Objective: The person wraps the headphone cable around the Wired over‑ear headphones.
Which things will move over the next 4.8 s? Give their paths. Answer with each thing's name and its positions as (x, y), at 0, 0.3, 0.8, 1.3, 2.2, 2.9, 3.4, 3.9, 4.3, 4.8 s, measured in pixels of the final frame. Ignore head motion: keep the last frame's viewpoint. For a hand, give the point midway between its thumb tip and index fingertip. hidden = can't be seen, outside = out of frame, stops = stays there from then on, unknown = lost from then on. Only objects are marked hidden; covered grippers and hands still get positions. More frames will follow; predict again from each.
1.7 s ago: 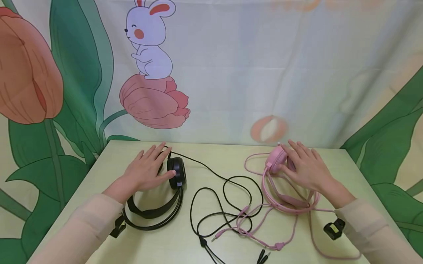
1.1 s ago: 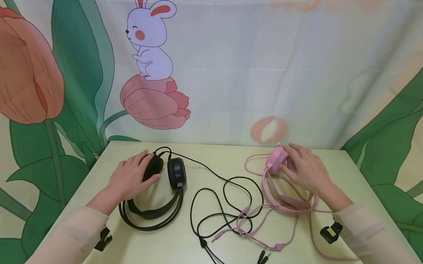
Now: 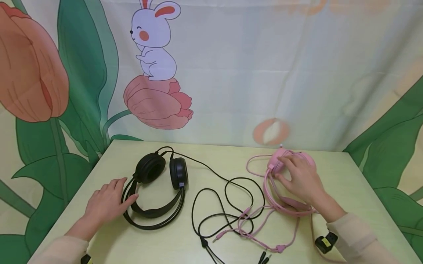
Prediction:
black wired over-ear headphones: (156, 188) (156, 188) (156, 188) (156, 189) (156, 188) (160, 183) (163, 181) (167, 180) (171, 178) (182, 179)
left hand: (137, 180) (134, 185) (134, 190) (135, 194) (134, 196) (139, 178) (140, 172) (144, 170) (147, 169) (157, 165)
right hand: (266, 164) (262, 167) (255, 172) (246, 176) (234, 180) (230, 179) (230, 180) (229, 178) (227, 176) (227, 169)

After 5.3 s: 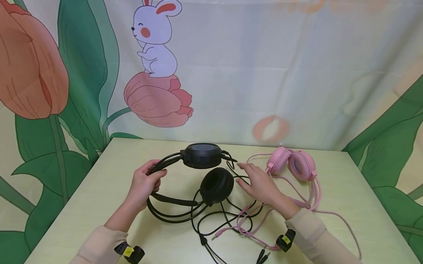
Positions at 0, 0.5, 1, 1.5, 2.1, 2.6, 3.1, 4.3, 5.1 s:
black wired over-ear headphones: (194, 181) (198, 180) (204, 178) (208, 179) (210, 177) (211, 171) (211, 172) (212, 169) (210, 168)
left hand: (167, 164) (171, 164) (177, 163) (181, 163) (184, 162) (182, 165) (182, 168) (181, 165) (174, 168)
right hand: (230, 167) (228, 165) (228, 164) (229, 166) (232, 164) (235, 162) (234, 163) (236, 158) (240, 158)

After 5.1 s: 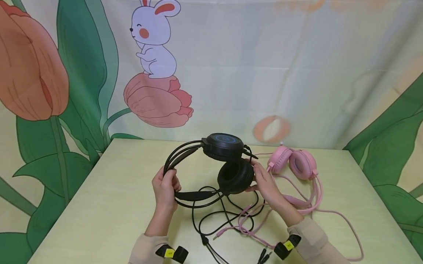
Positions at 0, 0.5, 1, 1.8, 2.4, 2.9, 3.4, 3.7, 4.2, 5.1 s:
black wired over-ear headphones: (210, 169) (206, 164) (208, 164) (206, 162) (209, 163) (204, 162) (198, 159) (192, 158) (187, 159) (190, 163)
left hand: (174, 170) (170, 169) (171, 169) (170, 169) (172, 169) (168, 169) (163, 168) (159, 167) (156, 168) (159, 167)
right hand: (241, 159) (237, 163) (233, 169) (233, 165) (234, 161) (234, 162) (239, 161) (244, 160) (246, 166) (227, 173)

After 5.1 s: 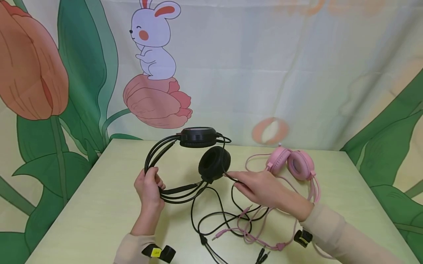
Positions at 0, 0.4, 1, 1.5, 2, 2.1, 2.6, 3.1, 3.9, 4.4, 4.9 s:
black wired over-ear headphones: (188, 164) (194, 166) (200, 167) (205, 172) (206, 174) (205, 174) (201, 175) (204, 176) (211, 179) (211, 189) (211, 190)
left hand: (158, 168) (164, 168) (170, 166) (179, 165) (182, 163) (182, 163) (179, 161) (177, 160) (180, 157) (176, 164) (176, 167)
right hand: (224, 175) (219, 177) (215, 172) (215, 158) (218, 151) (219, 152) (220, 155) (223, 150) (234, 138) (244, 130) (248, 124)

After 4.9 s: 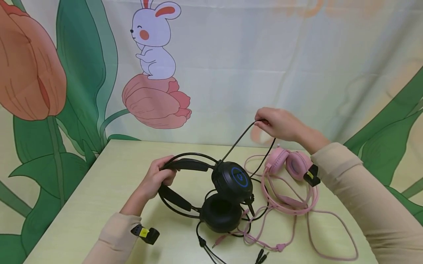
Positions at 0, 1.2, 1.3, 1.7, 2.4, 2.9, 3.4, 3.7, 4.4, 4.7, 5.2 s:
black wired over-ear headphones: (211, 191) (220, 188) (220, 187) (224, 172) (213, 139) (201, 132) (190, 133) (186, 136) (182, 140) stops
left hand: (176, 167) (180, 165) (180, 164) (180, 157) (172, 140) (166, 140) (159, 141) (156, 143) (153, 147) stops
right hand: (248, 125) (242, 137) (240, 138) unknown

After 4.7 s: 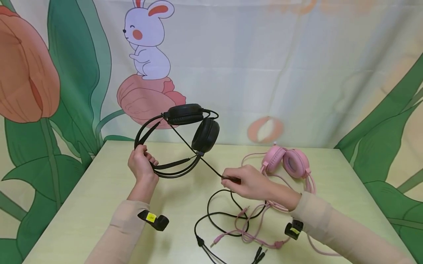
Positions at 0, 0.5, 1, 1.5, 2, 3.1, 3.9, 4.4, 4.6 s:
black wired over-ear headphones: (178, 139) (177, 141) (176, 145) (181, 155) (188, 164) (189, 157) (197, 172) (210, 181) (215, 182)
left hand: (149, 147) (149, 148) (148, 150) (153, 152) (159, 154) (161, 147) (170, 154) (184, 160) (188, 159)
right hand: (219, 179) (225, 179) (229, 172) (229, 159) (234, 148) (251, 121) (245, 125) (237, 121) (239, 115)

